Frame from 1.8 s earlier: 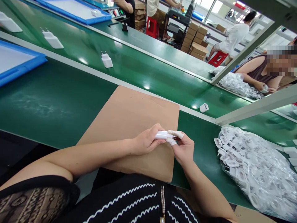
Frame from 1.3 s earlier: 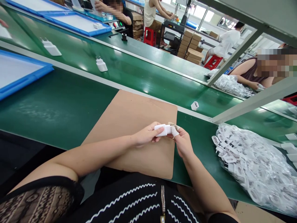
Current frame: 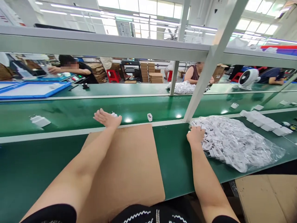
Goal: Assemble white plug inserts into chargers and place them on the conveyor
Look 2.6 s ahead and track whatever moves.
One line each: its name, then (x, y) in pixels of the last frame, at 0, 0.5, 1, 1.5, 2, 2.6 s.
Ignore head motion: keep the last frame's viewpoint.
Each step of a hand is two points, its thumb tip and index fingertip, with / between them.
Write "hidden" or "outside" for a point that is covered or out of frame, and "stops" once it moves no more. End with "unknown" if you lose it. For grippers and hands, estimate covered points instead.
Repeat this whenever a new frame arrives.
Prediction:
white charger body: (150, 117) (147, 119) (140, 149) (132, 152) (126, 153) (129, 151)
white two-pin plug insert: hidden (188, 131) (170, 133) (159, 138) (144, 144) (147, 145)
left hand: (121, 117)/(105, 109) (146, 120)/(146, 116) (149, 147)/(146, 144) (149, 151)/(147, 147) (147, 149)/(146, 149) (147, 150)/(146, 150)
right hand: (191, 132)/(191, 128) (190, 134)/(187, 128) (169, 130)/(167, 128) (155, 137)/(157, 132) (145, 143)/(144, 140) (149, 142)/(147, 144)

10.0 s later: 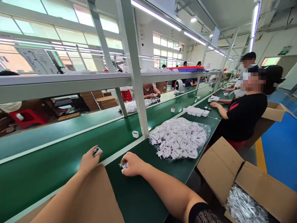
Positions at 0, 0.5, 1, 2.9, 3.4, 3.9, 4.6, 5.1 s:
white charger body: (97, 151) (71, 218) outside (89, 202) (46, 179) outside stops
white charger body: (135, 134) (135, 134) (135, 134) (135, 134) (135, 134) (74, 171) (108, 198) (131, 177)
white two-pin plug insert: (125, 165) (104, 181) outside hidden hidden hidden hidden hidden
white two-pin plug insert: hidden hidden hidden hidden hidden hidden (124, 171) (116, 172)
left hand: (100, 150)/(98, 146) (100, 204)/(105, 187) (99, 208)/(97, 199) (98, 199)/(97, 190) (62, 178)/(56, 175) (75, 174)/(82, 166) (106, 204)/(107, 196) (112, 198)/(111, 195)
right hand: (124, 172)/(122, 167) (115, 176)/(115, 172) (91, 193)/(96, 184) (131, 151)/(131, 144) (155, 142)/(155, 140) (154, 143)/(152, 141) (128, 173)/(123, 168) (111, 177)/(111, 174)

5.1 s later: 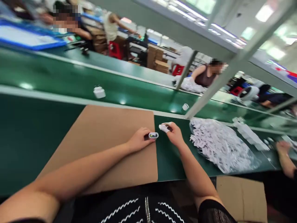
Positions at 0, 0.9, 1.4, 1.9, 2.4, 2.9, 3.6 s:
white charger body: (153, 136) (150, 134) (157, 139) (154, 137) (152, 134) (148, 133) (144, 133)
white two-pin plug insert: (163, 128) (157, 132) (158, 131) (160, 130) (164, 125) (157, 129) (153, 134)
right hand: (160, 128)/(159, 126) (155, 136)/(150, 134) (154, 132)/(155, 127) (155, 130)/(157, 125) (165, 123)/(164, 123) (156, 130)/(156, 125) (153, 134)/(150, 132)

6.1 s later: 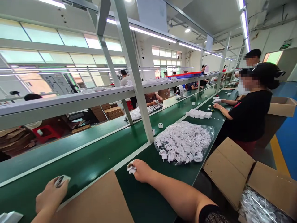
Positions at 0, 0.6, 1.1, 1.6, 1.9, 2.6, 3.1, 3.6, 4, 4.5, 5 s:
white charger body: (62, 181) (108, 200) (101, 204) (98, 204) (97, 202) (95, 209) (95, 211) (92, 216) (91, 216) (94, 213) (87, 217)
white two-pin plug insert: (132, 168) (132, 172) (131, 173) (130, 175) (130, 175) (116, 187) (118, 187) (109, 200) (110, 199) (110, 199) (116, 193)
left hand: (72, 176)/(68, 176) (118, 203)/(119, 190) (118, 202)/(118, 193) (117, 202)/(118, 196) (117, 202)/(118, 197) (117, 201)/(117, 196) (117, 201)/(117, 197) (118, 201)/(117, 200) stops
right hand: (135, 173)/(128, 169) (129, 174)/(129, 170) (127, 176)/(128, 171) (127, 178)/(126, 173) (126, 178)/(126, 174) (112, 189)/(115, 184) (112, 190)/(115, 181) (110, 198)/(104, 199) (113, 195)/(106, 197) (112, 195)/(107, 198) (119, 189)/(118, 195)

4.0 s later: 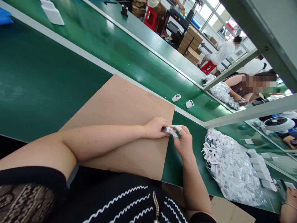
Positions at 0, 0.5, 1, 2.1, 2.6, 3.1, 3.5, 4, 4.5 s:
white charger body: (166, 129) (166, 129) (172, 132) (146, 67) (155, 71) stops
white charger body: (176, 98) (176, 98) (176, 98) (176, 98) (178, 81) (185, 91) (193, 115) (170, 136) (166, 135)
white charger body: (189, 104) (189, 104) (189, 104) (189, 104) (189, 104) (176, 93) (173, 96) (162, 111) (162, 111)
white two-pin plug insert: hidden hidden hidden (202, 146) (175, 136) (175, 138) (182, 137) (180, 134) (175, 134)
left hand: (170, 135)/(169, 133) (170, 135)/(169, 133) (170, 136)/(167, 132) (142, 72)/(138, 68) (154, 80)/(152, 76) (165, 93)/(164, 87) (163, 102)/(162, 96) (165, 134)/(165, 131) (165, 142)/(169, 131)
right hand: (174, 131)/(171, 126) (173, 130)/(170, 126) (175, 131)/(171, 132) (203, 148)/(203, 145) (174, 132)/(176, 130) (169, 138)/(173, 133) (179, 136)/(184, 131) (177, 135)/(179, 129) (176, 134)/(175, 129)

